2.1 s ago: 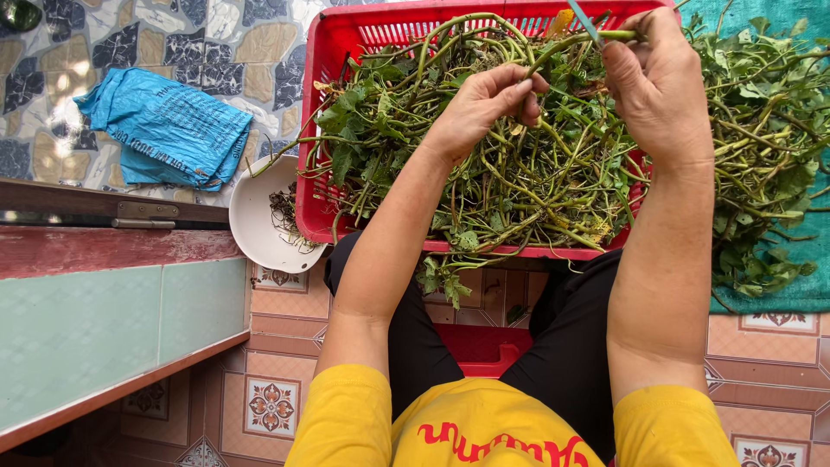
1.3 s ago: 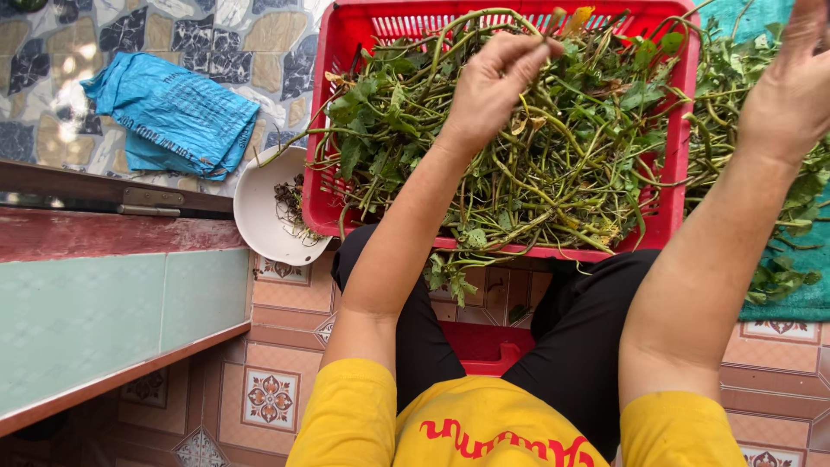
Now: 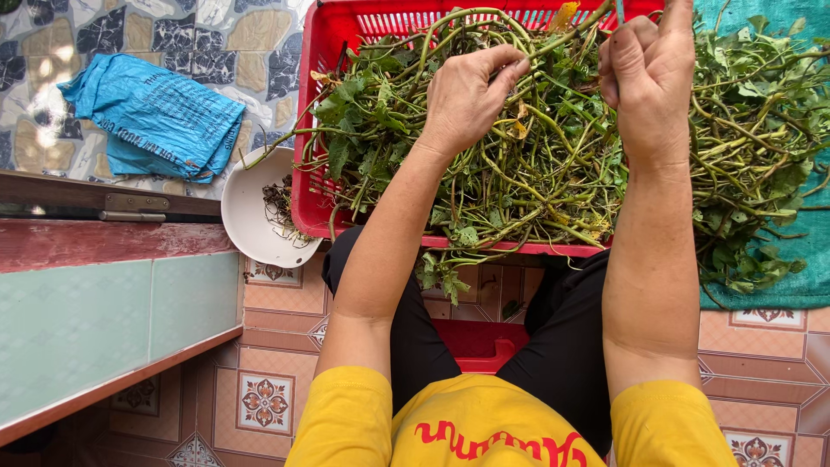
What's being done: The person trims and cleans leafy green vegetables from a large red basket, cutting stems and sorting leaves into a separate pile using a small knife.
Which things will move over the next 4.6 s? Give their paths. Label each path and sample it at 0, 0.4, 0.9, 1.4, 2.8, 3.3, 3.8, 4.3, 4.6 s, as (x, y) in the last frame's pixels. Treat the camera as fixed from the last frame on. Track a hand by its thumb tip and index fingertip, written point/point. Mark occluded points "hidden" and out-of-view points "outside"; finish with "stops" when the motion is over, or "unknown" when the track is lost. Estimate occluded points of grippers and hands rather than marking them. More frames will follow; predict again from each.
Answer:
small knife with black handle: (620, 23) (643, 65) (587, 44) (588, 33) (629, 67) (782, 85) (552, 70) (546, 61) (611, 21)
short green vegetable stem: (571, 38) (573, 45) (537, 45) (491, 64) (574, 73) hidden hidden hidden hidden
long curved green vine: (469, 12) (469, 12) (469, 12) (469, 12) (469, 12) (494, 18) (501, 1) (501, 6) (531, 42)
left hand: (522, 64)/(522, 63) (525, 75)/(527, 74) (518, 65)/(529, 83) (490, 47)/(512, 48) (529, 65)/(529, 58) (512, 77)/(505, 75) (532, 67)/(530, 46) (538, 78)/(535, 66) (536, 72)/(530, 61)
right hand: (626, 29)/outside (652, 21)/outside (598, 63)/outside (595, 53)/(607, 48) (619, 37)/(627, 50) (827, 14)/(815, 12) (559, 87)/(576, 10) (552, 76)/(547, 36) (603, 19)/(606, 4)

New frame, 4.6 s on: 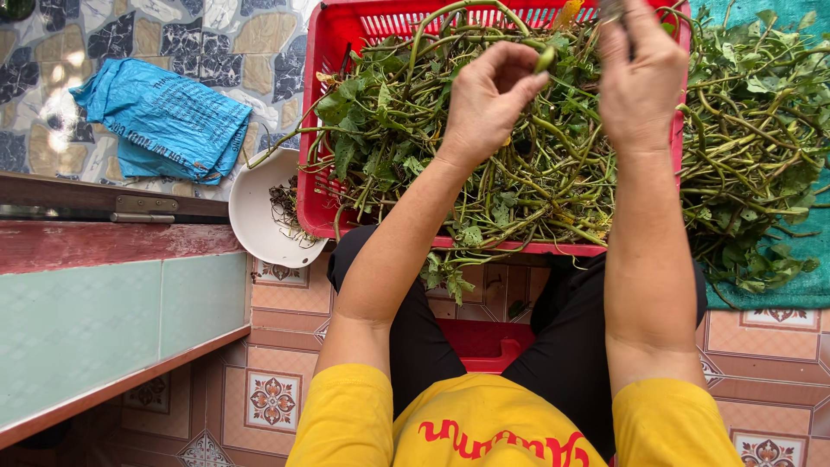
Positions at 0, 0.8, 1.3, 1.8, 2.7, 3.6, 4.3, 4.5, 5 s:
small knife with black handle: (612, 19) (538, 73) (559, 74) (586, 39) (703, 55) (551, 82) (526, 53) (554, 31) (523, 82)
long curved green vine: (532, 42) (467, 17) (492, 28) (510, 25) (582, 39) (527, 31) (572, 8) (581, 17) (555, 14)
left hand: (537, 71)/(532, 61) (458, 18)/(457, 6) (488, 36)/(490, 21) (524, 55)/(515, 45) (529, 59)/(527, 38) (496, 39)/(494, 57) (509, 53)/(513, 45) (512, 54)/(506, 64) (494, 46)/(498, 48)
right hand: (604, 18)/(607, 2) (549, 56)/(531, 42) (526, 71)/(530, 70) (569, 59)/(571, 45) (662, 40)/(674, 27) (521, 83)/(558, 17) (528, 73)/(550, 17) (552, 49)/(568, 7) (531, 101)/(547, 40)

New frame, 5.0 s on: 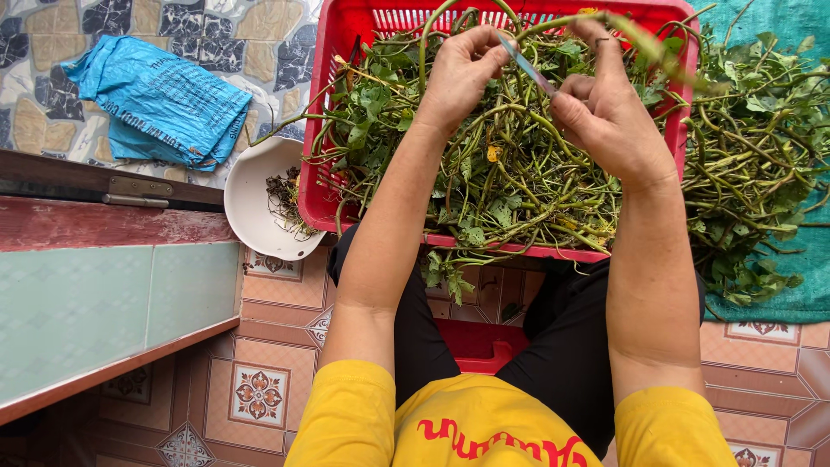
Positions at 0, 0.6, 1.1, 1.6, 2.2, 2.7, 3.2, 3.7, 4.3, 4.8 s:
small knife with black handle: (545, 84) (598, 54) (652, 22) (562, 80) (589, 102) (575, 81) (703, 73) (609, 53) (568, 75) (596, 75)
long curved green vine: (584, 18) (612, 47) (629, 50) (584, 23) (548, 19) (540, 11) (461, 1) stops
thin green vegetable stem: hidden hidden hidden hidden (598, 47) (609, 45) (612, 55) (555, 29) (660, 63) (596, 36)
left hand: (514, 47)/(518, 49) (508, 69)/(500, 85) (546, 103)/(550, 105) (547, 78)/(549, 69) (560, 91)/(560, 79) (560, 106)/(571, 79) (494, 87)/(497, 74) (515, 71)/(526, 78) (522, 94)/(521, 88) (502, 72)/(501, 68)
right hand: (552, 104)/(572, 44) (596, 60)/(605, 43) (654, 25)/(665, 24) (579, 91)/(591, 29) (585, 65)/(569, 46) (550, 97)/(551, 65) (694, 26)/(672, 27) (610, 70)/outside (574, 81)/(580, 40) (585, 80)/(604, 51)

